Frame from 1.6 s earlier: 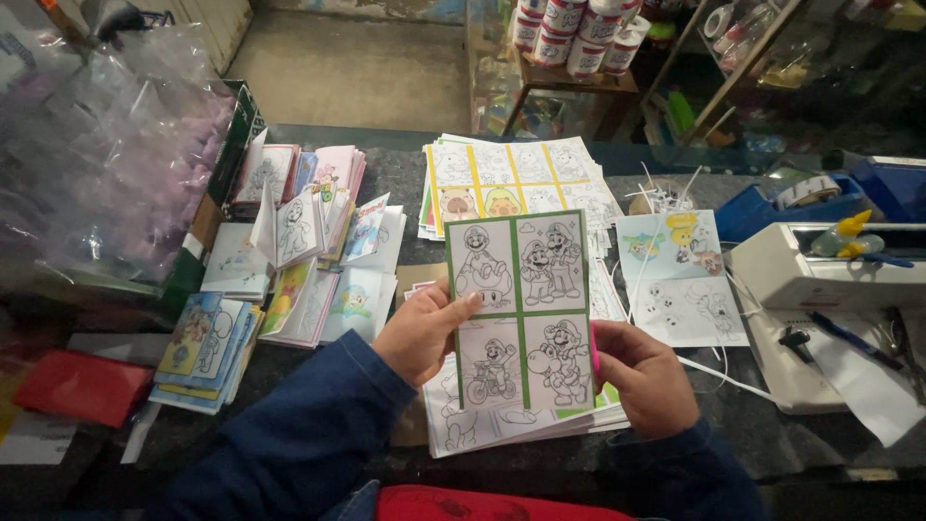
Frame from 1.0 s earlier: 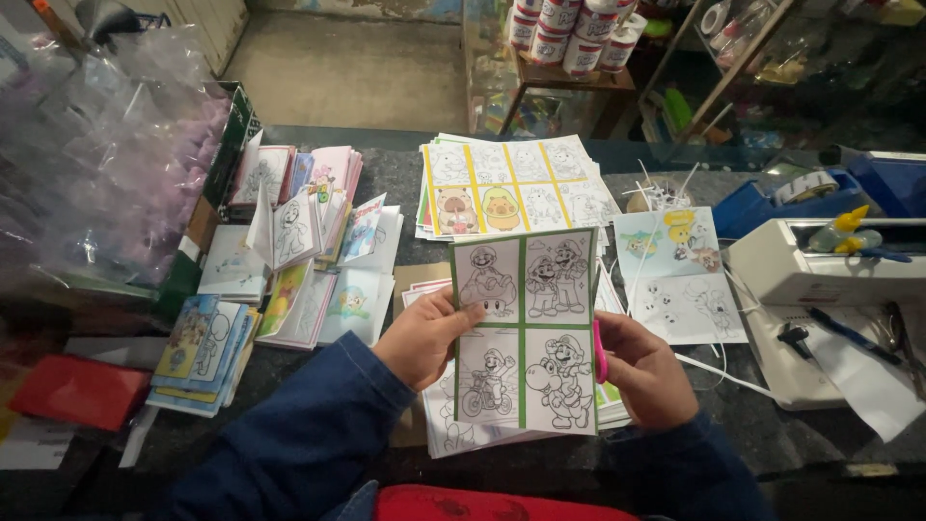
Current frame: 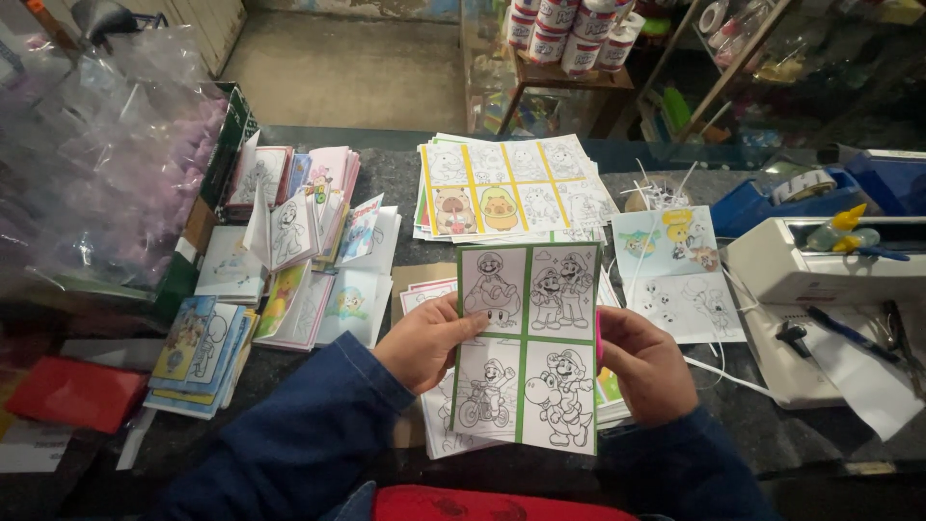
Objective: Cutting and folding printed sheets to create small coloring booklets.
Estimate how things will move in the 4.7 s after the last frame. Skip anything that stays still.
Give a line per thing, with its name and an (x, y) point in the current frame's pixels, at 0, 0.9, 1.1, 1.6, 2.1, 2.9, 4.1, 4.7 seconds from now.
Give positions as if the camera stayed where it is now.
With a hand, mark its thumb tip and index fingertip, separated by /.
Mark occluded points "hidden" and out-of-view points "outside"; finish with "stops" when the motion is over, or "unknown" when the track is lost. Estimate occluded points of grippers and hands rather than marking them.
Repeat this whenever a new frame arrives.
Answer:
green-bordered Mario coloring sheet: (527, 343) (526, 344) (525, 337) (532, 337) (551, 315) (574, 301) (560, 306) (524, 285)
pink-handled scissors: (599, 339) (618, 311) (630, 321) stops
left hand: (485, 320)/(498, 314) (486, 322)/(501, 314) (484, 317)/(499, 308) (490, 323)/(503, 318) (475, 310)/(482, 296) (500, 363)/(506, 302) (495, 349)/(520, 300) (490, 328)/(512, 312)
right hand: (592, 345)/(585, 316) (611, 327)/(609, 308) (634, 333)/(641, 325) (594, 342)/(587, 331) (606, 336)/(603, 336) (628, 326)/(627, 329) (619, 335)/(611, 327) (630, 317)/(634, 291)

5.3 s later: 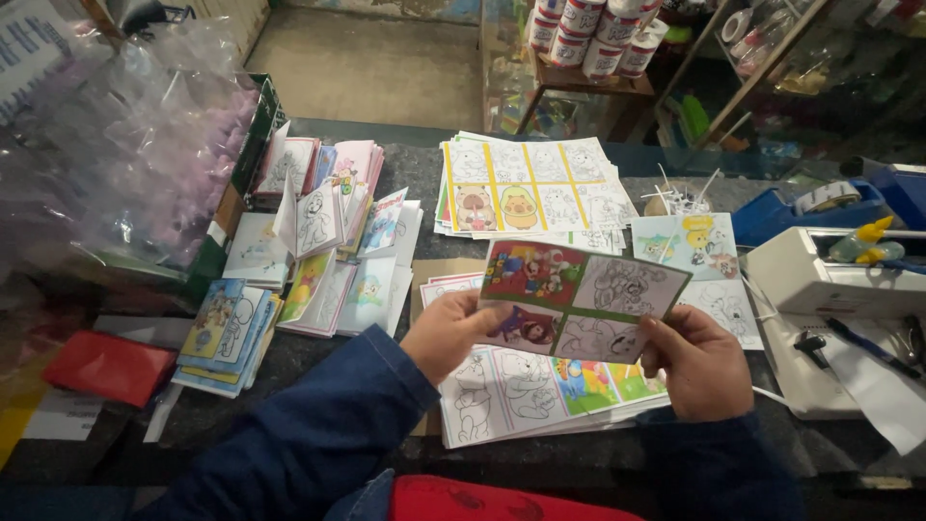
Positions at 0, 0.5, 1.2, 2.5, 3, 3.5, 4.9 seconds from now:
green-bordered Mario coloring sheet: (576, 304) (568, 346) (554, 342) (549, 366) (555, 346) stops
left hand: (505, 311)/(521, 308) (488, 344)/(503, 342) (502, 348)/(492, 344) (478, 379)/(514, 376) (500, 341)/(486, 336) (502, 334)/(491, 311) (546, 407)/(554, 347)
right hand: (648, 323)/(644, 323) (636, 374)/(634, 353) (625, 384)/(615, 370) (606, 432)/(559, 389) (604, 369)/(602, 360) (595, 356)/(609, 352) (593, 348)/(608, 349)

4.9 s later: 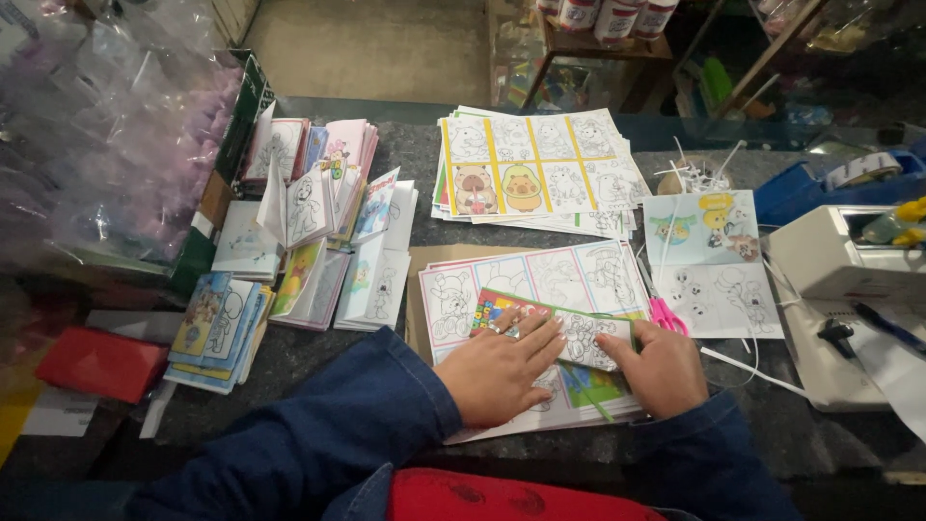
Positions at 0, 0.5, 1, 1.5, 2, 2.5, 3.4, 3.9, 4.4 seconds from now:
green-bordered Mario coloring sheet: (554, 333) (553, 332) (554, 331) (555, 333) (562, 333) (595, 311) (587, 318) (581, 302) (576, 315)
left hand: (548, 402)/(558, 339) (547, 408)/(556, 339) (550, 426)/(555, 337) (514, 442)/(512, 339) (527, 381)/(529, 299) (552, 327)/(552, 321) (550, 338)/(564, 295) (543, 333)/(558, 287) (528, 326)/(549, 306)
right hand: (600, 339)/(616, 339) (599, 339)/(618, 341) (601, 337)/(618, 338) (600, 340)/(621, 344) (616, 342)/(626, 334) (633, 340)/(667, 304) (635, 334)/(664, 319) (629, 350)/(636, 320) (629, 342)/(638, 323)

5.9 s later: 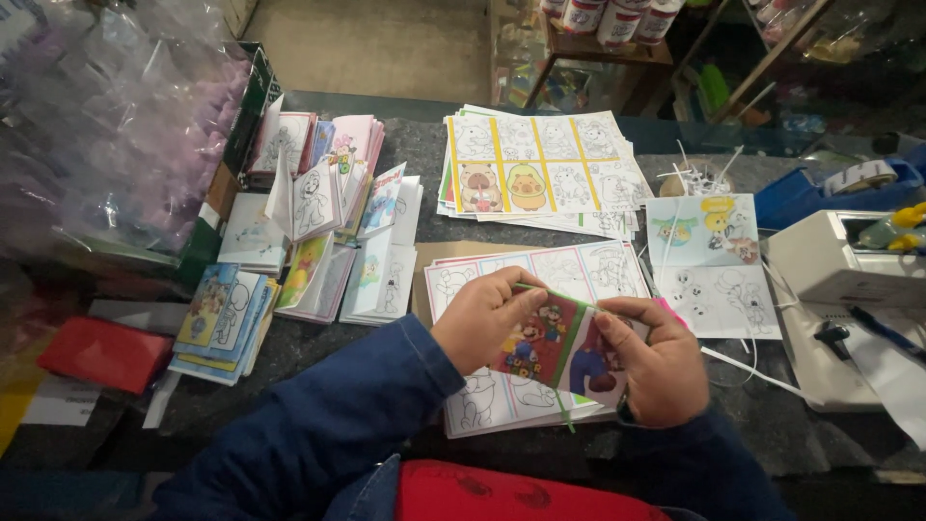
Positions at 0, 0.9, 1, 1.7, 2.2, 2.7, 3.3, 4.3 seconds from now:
green-bordered Mario coloring sheet: (567, 344) (571, 337) (571, 337) (555, 336) (555, 333) (553, 322) (554, 324) (550, 308)
left hand: (543, 300)/(545, 302) (541, 349)/(539, 304) (539, 347)/(543, 306) (512, 326)/(534, 308) (515, 322)/(539, 302) (518, 311)/(537, 297) (516, 313)/(537, 297) (513, 315)/(526, 300)
right hand: (610, 319)/(607, 308) (589, 315)/(584, 319) (587, 314)/(584, 320) (620, 349)/(609, 348) (631, 357)/(625, 361) (635, 345)/(618, 321) (637, 340)/(621, 327) (608, 337)/(611, 308)

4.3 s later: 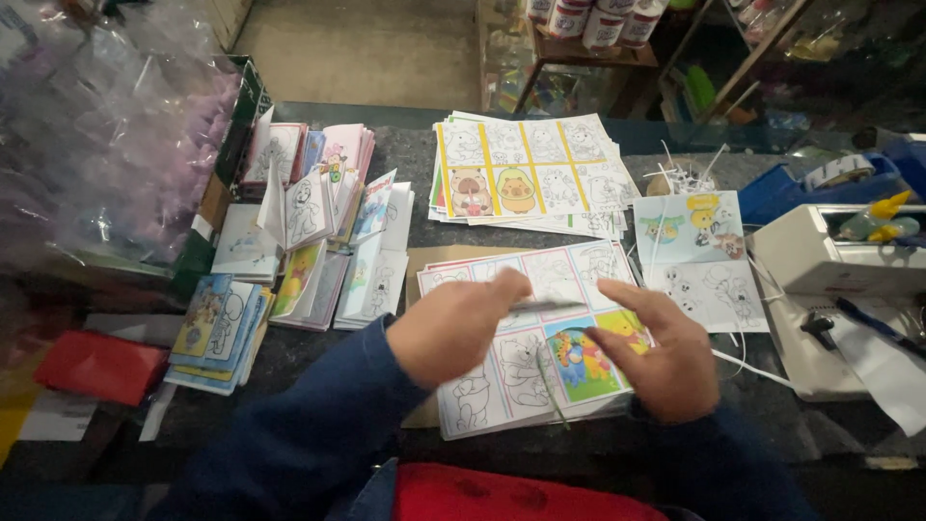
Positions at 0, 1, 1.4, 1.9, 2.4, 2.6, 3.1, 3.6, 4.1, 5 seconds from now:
green-bordered Mario coloring sheet: (538, 305) (501, 347) (501, 342) (501, 324) stops
left hand: (503, 314)/(515, 298) (462, 403)/(477, 371) (456, 377)/(467, 361) (482, 318)/(465, 299) (485, 314)/(475, 290) (485, 314)/(475, 295) (488, 307)/(472, 300) (486, 312)/(471, 299) (485, 304)/(472, 297) (492, 339)/(473, 309)
right hand: (596, 332)/(598, 304) (544, 375)/(528, 349) (545, 369)/(535, 349) (531, 335)/(547, 345) (535, 321)/(553, 334) (533, 318)/(551, 325) (534, 314)/(542, 317) (535, 308)/(544, 313) (509, 333)/(520, 303) (499, 353)/(519, 301)

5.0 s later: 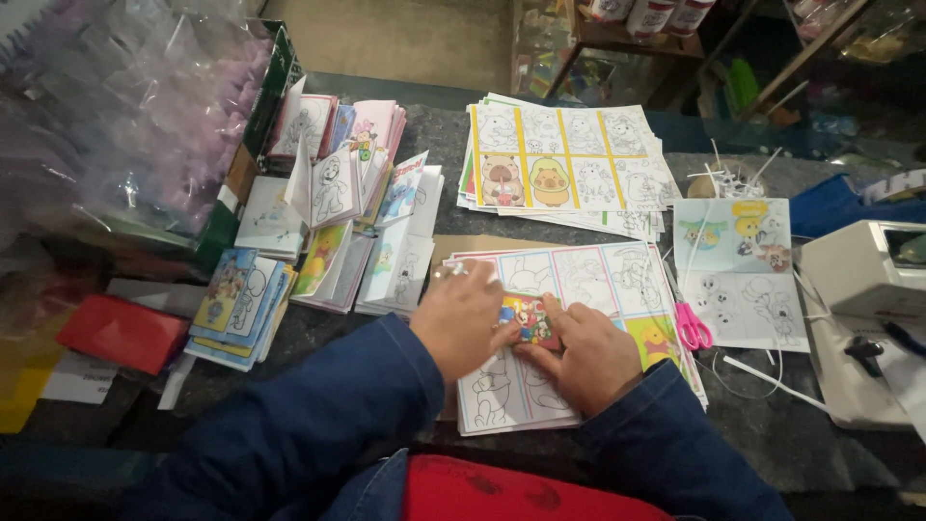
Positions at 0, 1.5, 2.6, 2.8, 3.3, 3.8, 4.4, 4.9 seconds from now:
green-bordered Mario coloring sheet: (524, 320) (520, 323) (524, 326) (524, 327) (524, 333) (508, 336) (535, 298) (541, 293)
thin green paper strip: hidden hidden (621, 351) (665, 329) (777, 271) stops
left hand: (515, 336)/(498, 303) (539, 438)/(533, 323) (547, 443)/(560, 348) (547, 435)/(562, 351) (540, 364)/(533, 317) (519, 323)/(506, 300) (513, 282)/(519, 260) (524, 294)/(529, 258)
right hand: (521, 351)/(546, 298) (538, 369)/(559, 308) (638, 363)/(634, 355) (787, 291)/(793, 289) (699, 321)/(704, 306) (676, 319)/(679, 304) (608, 350)/(622, 291) (563, 353)/(570, 287)

